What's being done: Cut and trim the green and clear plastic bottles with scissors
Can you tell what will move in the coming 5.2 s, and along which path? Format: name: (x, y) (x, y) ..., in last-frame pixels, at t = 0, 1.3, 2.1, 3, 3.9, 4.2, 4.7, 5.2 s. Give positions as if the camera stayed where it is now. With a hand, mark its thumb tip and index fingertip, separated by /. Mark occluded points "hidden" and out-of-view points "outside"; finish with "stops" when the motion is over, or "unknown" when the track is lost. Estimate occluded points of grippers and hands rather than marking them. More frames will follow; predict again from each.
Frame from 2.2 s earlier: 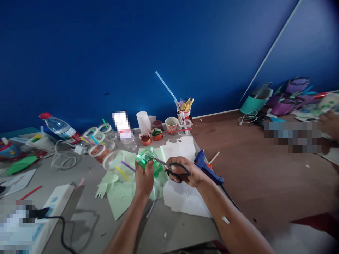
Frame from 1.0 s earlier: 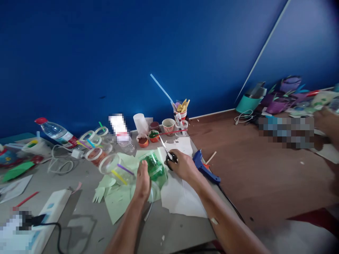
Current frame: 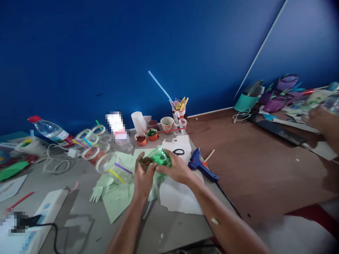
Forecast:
green plastic bottle bottom: (159, 158) (158, 157) (155, 160) (155, 163) (156, 160) (156, 163) (157, 166) (159, 170)
left hand: (154, 161)/(145, 152) (145, 160)/(147, 155) (142, 161)/(144, 161) (145, 163)/(146, 161) (144, 161)/(146, 162) (145, 163)/(148, 163) (149, 166)/(151, 165) (150, 165)/(151, 164)

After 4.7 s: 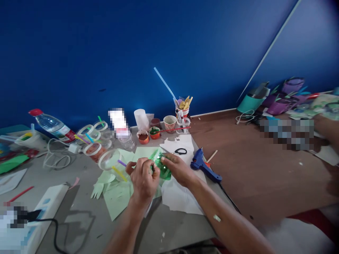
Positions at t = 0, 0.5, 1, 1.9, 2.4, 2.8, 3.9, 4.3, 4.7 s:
green plastic bottle bottom: (160, 164) (162, 169) (166, 175) (190, 172) (181, 164) (183, 165) (161, 159) (171, 163) (182, 164)
left hand: (152, 164)/(154, 164) (153, 164)/(155, 162) (154, 168)/(158, 168) (155, 159)/(156, 163) (152, 158)/(155, 158) (154, 159)/(156, 158) (157, 161)/(154, 166) (163, 166)/(159, 172) (159, 170)/(157, 176)
right hand: (160, 158)/(158, 161) (163, 160)/(163, 144) (160, 157)/(157, 151) (196, 149)/(167, 148) (186, 152)/(173, 139) (186, 154)/(174, 138) (179, 159)/(172, 136) (167, 167)/(167, 139) (183, 160)/(173, 139)

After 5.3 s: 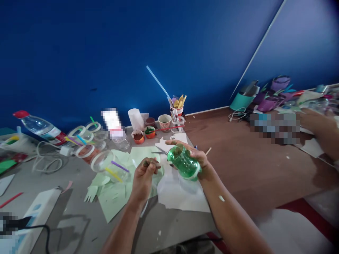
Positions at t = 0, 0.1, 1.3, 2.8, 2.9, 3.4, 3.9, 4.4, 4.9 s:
green plastic bottle bottom: (184, 162) (181, 160) (157, 157) (209, 151) (196, 154) (174, 150) (167, 152) stops
white tape backing strip: (158, 164) (157, 162) hidden (149, 177) (162, 168) (169, 185) (194, 190) (197, 189) (207, 198)
left hand: (154, 163)/(155, 168) (147, 161)/(155, 159) (151, 163)/(152, 168) (136, 168)/(140, 179) (154, 170)/(158, 177) (175, 195)/(175, 172) (194, 199)/(197, 201) (210, 223)/(212, 203) (163, 181)/(162, 171)
right hand: (189, 155)/(169, 143) (186, 154)/(169, 141) (154, 172)/(158, 141) (219, 144)/(193, 136) (213, 145)/(183, 138) (177, 143)/(169, 139) (168, 146)/(166, 140) (165, 149)/(164, 143) (172, 151)/(165, 140)

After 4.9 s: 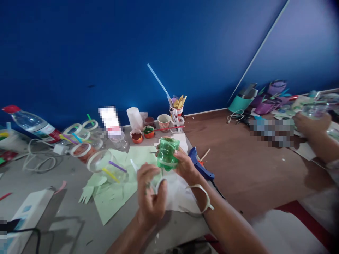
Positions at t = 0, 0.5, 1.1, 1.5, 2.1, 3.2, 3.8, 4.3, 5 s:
green plastic bottle bottom: (168, 153) (153, 152) (154, 152) (158, 153) (157, 153) (157, 154) (158, 152) (156, 153) (146, 157)
white tape backing strip: (208, 200) (210, 200) (209, 207) (212, 206) (211, 204) (210, 203) (211, 204) (210, 205) (207, 208)
left hand: (163, 182)/(162, 172) (158, 165)/(145, 149) (141, 158)/(153, 156) (146, 161)/(150, 157) (156, 168)/(149, 162) (157, 169)/(153, 164) (159, 168)/(147, 154) (155, 167)/(157, 161) (144, 157)/(146, 156)
right hand: (173, 151)/(166, 140) (173, 150)/(162, 144) (160, 156)/(156, 148) (164, 154)/(159, 148) (164, 152)/(158, 153) (165, 152)/(161, 156) (165, 152)/(161, 153) (163, 153)/(159, 154) (171, 144)/(162, 143)

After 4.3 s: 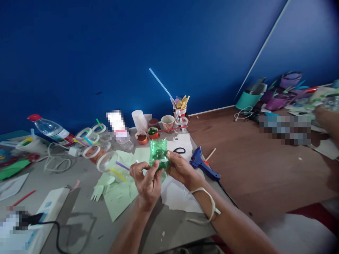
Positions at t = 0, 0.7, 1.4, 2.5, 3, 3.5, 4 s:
green plastic bottle bottom: (159, 154) (150, 157) (150, 158) (144, 158) (142, 158) (141, 158) (147, 160)
black-handled scissors: (176, 151) (176, 151) (171, 154) (164, 161) (166, 171) stops
white tape backing strip: (213, 205) (211, 209) (212, 205) (218, 202) (221, 201) (222, 201) (219, 203)
left hand: (159, 167)/(159, 161) (148, 158)/(150, 157) (148, 157)/(150, 156) (141, 157)/(144, 157) (136, 156)/(140, 154) (133, 156)/(139, 153) (139, 157)/(145, 157)
right hand: (166, 154)/(161, 154) (173, 145)/(165, 144) (177, 156)/(174, 151) (175, 163)/(163, 165) (172, 175)/(168, 179) (172, 175)/(169, 179) (171, 172)/(167, 176)

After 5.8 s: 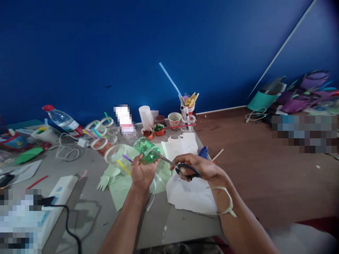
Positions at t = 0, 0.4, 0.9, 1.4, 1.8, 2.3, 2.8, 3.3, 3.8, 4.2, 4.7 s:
green plastic bottle bottom: (147, 150) (148, 151) (146, 150) (145, 151) (146, 151) (153, 154) (151, 153) (152, 152) (154, 152) (154, 154) (155, 154)
black-handled scissors: (175, 166) (174, 165) (173, 165) (174, 164) (173, 166) (172, 162) (175, 154) (170, 149) stops
white tape backing strip: (231, 203) (229, 203) (228, 203) (230, 203) (229, 203) (227, 204) (222, 208) (216, 212) (214, 211) stops
left hand: (143, 153)/(144, 150) (145, 155)/(145, 151) (134, 150)/(144, 146) (139, 152)/(144, 147) (139, 152)/(144, 146) (147, 154)/(148, 150) (143, 153)/(151, 148) (146, 153)/(151, 146) (156, 154)/(152, 148) (160, 156)/(152, 148) (161, 158)/(153, 148)
right hand: (179, 171)/(171, 170) (177, 171)/(171, 170) (178, 171)/(171, 169) (180, 169)/(173, 169) (177, 172)/(173, 172) (176, 168)/(172, 168) (170, 156)/(170, 152) (174, 156)/(174, 143) (175, 154)/(177, 147) (175, 154)/(175, 149) (175, 154)/(175, 152)

